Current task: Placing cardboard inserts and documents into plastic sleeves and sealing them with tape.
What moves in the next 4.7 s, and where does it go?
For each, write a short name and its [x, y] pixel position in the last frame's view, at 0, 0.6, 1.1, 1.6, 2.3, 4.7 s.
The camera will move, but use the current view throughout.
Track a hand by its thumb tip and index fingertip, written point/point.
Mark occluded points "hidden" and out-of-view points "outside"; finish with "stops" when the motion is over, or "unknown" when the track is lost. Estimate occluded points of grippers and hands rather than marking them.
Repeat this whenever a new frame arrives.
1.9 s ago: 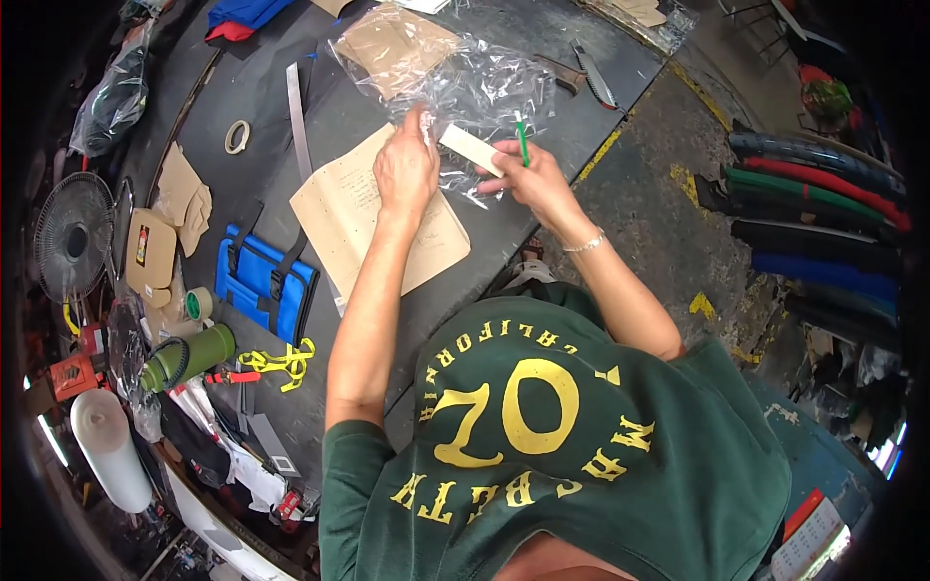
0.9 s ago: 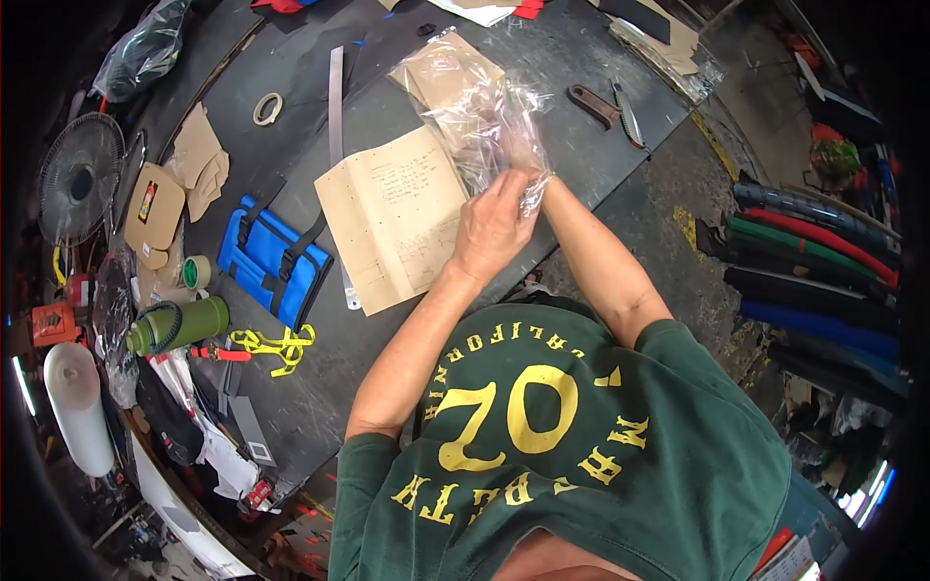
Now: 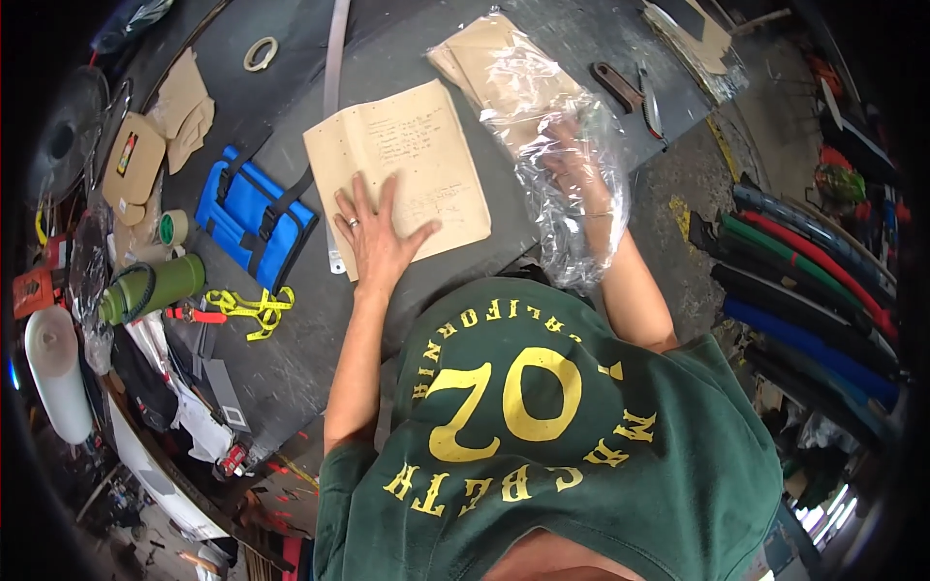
clear plastic sleeve with cardboard patterns: [541, 138] [542, 139] [509, 125] [531, 87] [569, 106] outside
green pencil: [578, 122] [567, 114] [488, 96] [531, 178] [528, 177] [603, 79]
brown paper with handwritten notes: [398, 174] [386, 98] [293, 54] stops
left hand: [440, 226]/[396, 177] [423, 165]/[404, 124] [497, 88]/[481, 75] [382, 36]/[381, 40] [528, 202]/[554, 162] [206, 43]/[231, 4]
right hand: [562, 122]/[550, 122] [547, 127]/[534, 124] [476, 124]/[486, 102] [510, 194]/[519, 169] [540, 201]/[540, 175] outside

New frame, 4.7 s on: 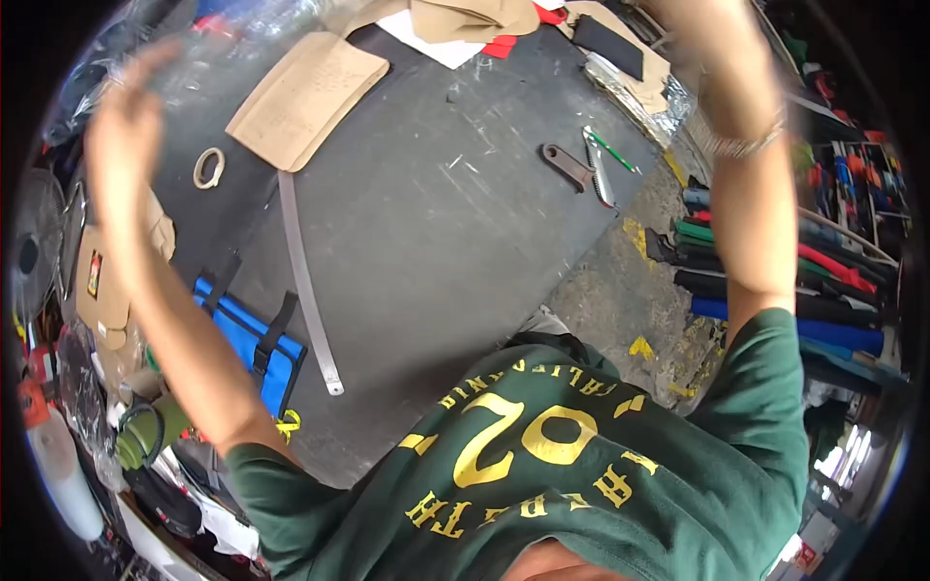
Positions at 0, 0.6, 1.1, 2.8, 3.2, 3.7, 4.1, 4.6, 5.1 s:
clear plastic sleeve with cardboard patterns: [254, 29] [397, 207] [442, 231] [434, 227] stops
flat dark metal weight: [567, 166] [567, 166] [567, 166] [567, 166] [528, 147] [384, 165] [328, 187] [295, 196] [295, 196]
utility knife: [599, 170] [599, 170] [599, 170] [599, 170] [599, 170] [599, 170] [599, 170] [566, 160] [558, 224]
left hand: [155, 148]/[178, 91] [352, 338]/[360, 315] [388, 360]/[388, 346] [320, 209]/[294, 202] [326, 237]/[310, 225] [329, 240]/[308, 229] [340, 254]/[314, 243] [381, 325]/[355, 305] [379, 327]/[353, 308]
right hand: outside [537, 243]/[522, 237] [434, 179]/[423, 139] [547, 221]/[535, 206] [527, 154]/[520, 128] [397, 173]/[368, 157] [351, 183]/[325, 172] [562, 166]/[574, 147] [544, 246]/[553, 236]

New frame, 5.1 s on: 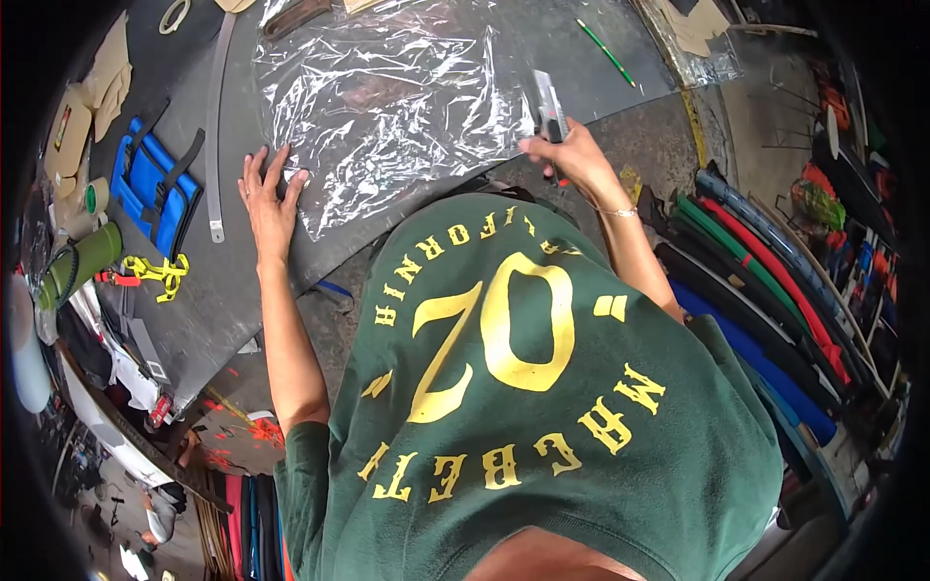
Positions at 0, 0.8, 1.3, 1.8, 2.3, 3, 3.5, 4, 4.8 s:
utility knife: [551, 119] [491, 89] [295, 176] [300, 175] [402, 116] [537, 58] [491, 8] [358, 98] [358, 98]
clear plastic strip: hidden hidden hidden hidden hidden [365, 195] [325, 242] [301, 328] [246, 411]
left hand: [310, 172]/[292, 145] [315, 201]/[299, 173] [311, 196]/[287, 149] unknown
right hand: [528, 143]/[544, 138] [507, 99]/[506, 78] [336, 162]/[330, 143] [351, 152]/[346, 138] [455, 115]/[447, 97] [554, 72]/[552, 51] [517, 21]/outside [352, 334]/[355, 332] [225, 417]/[225, 415]

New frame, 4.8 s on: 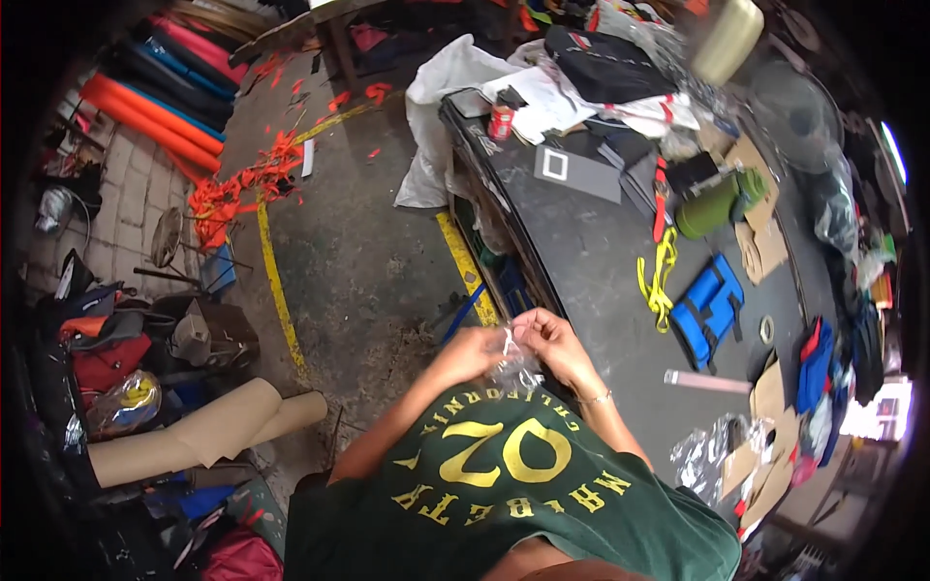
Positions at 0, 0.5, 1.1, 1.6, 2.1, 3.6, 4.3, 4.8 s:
clear plastic sleeve with cardboard patterns: [722, 458] [722, 458] [722, 458] [722, 458] [722, 458] [725, 432] [692, 459] [681, 453]
flat dark metal weight: [745, 440] [745, 440] [745, 440] [745, 440] [745, 440] [738, 444] [710, 465] [725, 481]
clear plastic strip: [511, 360] [423, 135] hidden hidden hidden hidden hidden hidden
left hand: [517, 358]/[514, 346] [434, 131]/[434, 134] [481, 96]/[457, 89] [533, 163]/[538, 143] [665, 346]/[668, 344] [731, 370]/[724, 370] [675, 464]/[702, 428] [615, 445]/[639, 460]
right hand: [522, 331]/[520, 327] [541, 241]/[541, 238] [514, 311]/[518, 317] [506, 391]/[513, 390] [545, 463]/[545, 459] [727, 453]/[737, 448] [700, 469]/[713, 466] [716, 485]/[724, 484]

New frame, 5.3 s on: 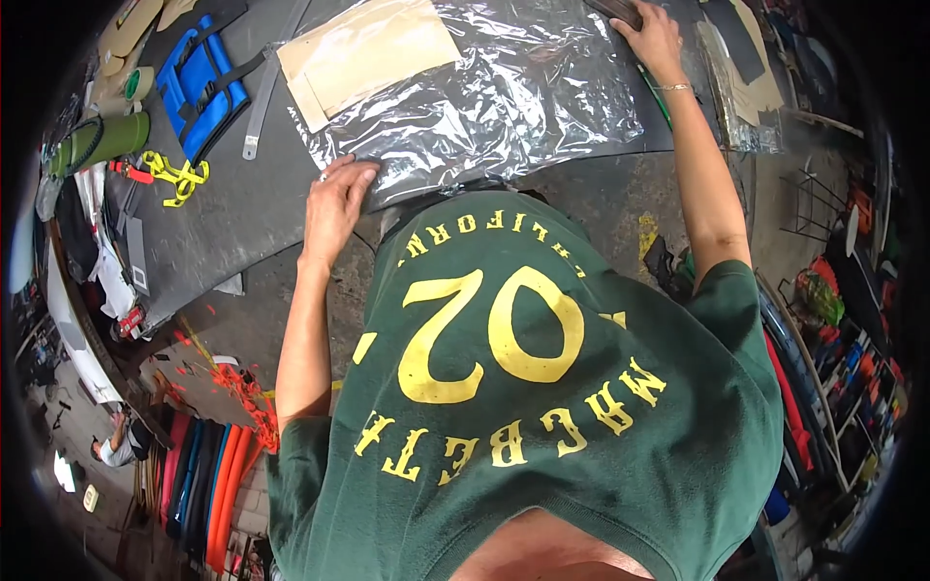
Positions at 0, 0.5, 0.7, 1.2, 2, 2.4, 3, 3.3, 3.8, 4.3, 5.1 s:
clear plastic sleeve with cardboard patterns: [458, 90] [452, 99] [451, 103] [454, 106] [457, 106] [453, 102] [448, 93] [447, 92] [447, 86] [434, 61] [441, 64]
left hand: [379, 177]/[381, 171] [370, 228]/[393, 193] [383, 219]/[389, 194] [367, 223]/[384, 190] [355, 176]/[353, 176] [353, 174]/[349, 166] [358, 189]/[368, 170] [383, 193]/[377, 168] [373, 184]/[369, 174] [348, 160]/[348, 157] [349, 158]/[340, 157]
right hand: [621, 23]/[638, 1] [594, 161]/[581, 123] [597, 156]/[587, 135] [603, 159]/[594, 134] [617, 136]/[617, 119] [609, 92]/[613, 80] [481, 164]/[464, 138] [484, 161]/[465, 138] [478, 147]/[459, 129] [593, 95]/[584, 84] [600, 71]/[606, 67]

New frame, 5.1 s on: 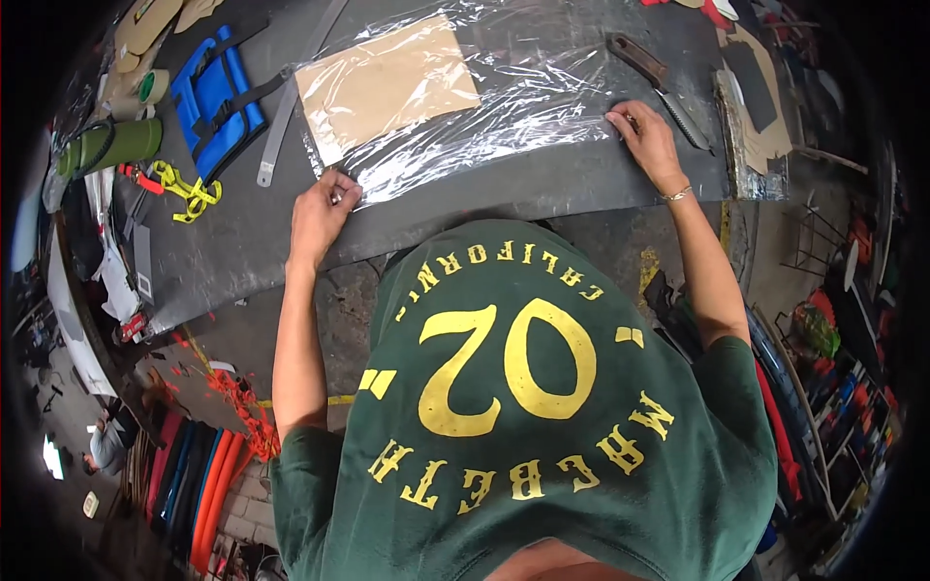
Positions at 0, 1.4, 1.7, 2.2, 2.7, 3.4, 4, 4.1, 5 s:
flat dark metal weight: [636, 58] [636, 58] [636, 58] [636, 58] [636, 58] [588, 54] [445, 177] [444, 179] [469, 184]
left hand: [360, 190]/[351, 188] [406, 205]/[392, 172] [414, 211]/[389, 174] unknown
right hand: [616, 116]/[622, 111] [423, 240]/[401, 181] [437, 230]/[419, 171] [577, 156]/[584, 103] [572, 161]/[564, 119] [604, 68]/[608, 32] [464, 193]/[445, 156] [466, 193]/[444, 155] [510, 161]/[500, 160]

